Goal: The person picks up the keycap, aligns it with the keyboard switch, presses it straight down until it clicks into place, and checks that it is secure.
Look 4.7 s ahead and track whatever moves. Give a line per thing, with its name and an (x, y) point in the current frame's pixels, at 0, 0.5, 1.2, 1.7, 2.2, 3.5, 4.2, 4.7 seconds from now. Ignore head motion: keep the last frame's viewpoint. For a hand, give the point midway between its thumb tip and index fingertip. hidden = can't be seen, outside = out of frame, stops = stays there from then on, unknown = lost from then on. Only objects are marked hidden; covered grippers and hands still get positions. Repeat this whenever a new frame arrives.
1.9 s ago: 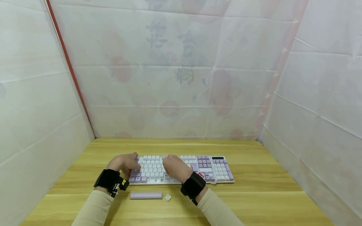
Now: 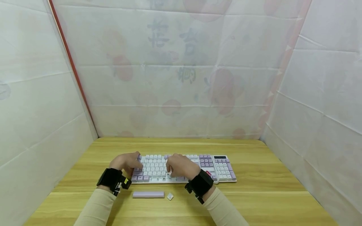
small white keycap: (170, 196) (170, 196) (170, 196) (170, 196) (171, 194) (172, 184) (172, 181) (171, 179)

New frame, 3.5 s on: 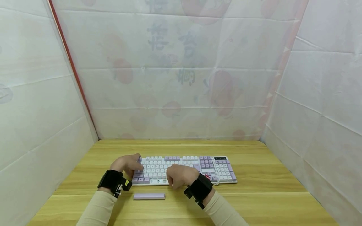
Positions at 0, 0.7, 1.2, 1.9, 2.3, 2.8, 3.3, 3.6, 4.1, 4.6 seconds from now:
small white keycap: (173, 185) (173, 183) (172, 180) (171, 178) (170, 176) (170, 174) stops
right hand: (178, 190) (176, 188) (175, 186) (171, 182) (171, 179) (170, 180) (169, 181) (169, 178) stops

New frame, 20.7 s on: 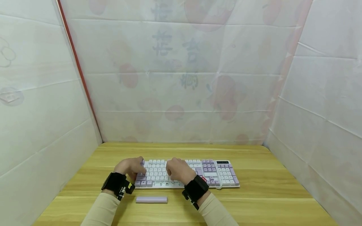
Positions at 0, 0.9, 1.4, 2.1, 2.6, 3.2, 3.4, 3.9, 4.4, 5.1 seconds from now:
right hand: (173, 180) (167, 184) (164, 187) (160, 194) (158, 201) (161, 203) (163, 200) (163, 201) (160, 204) (163, 201)

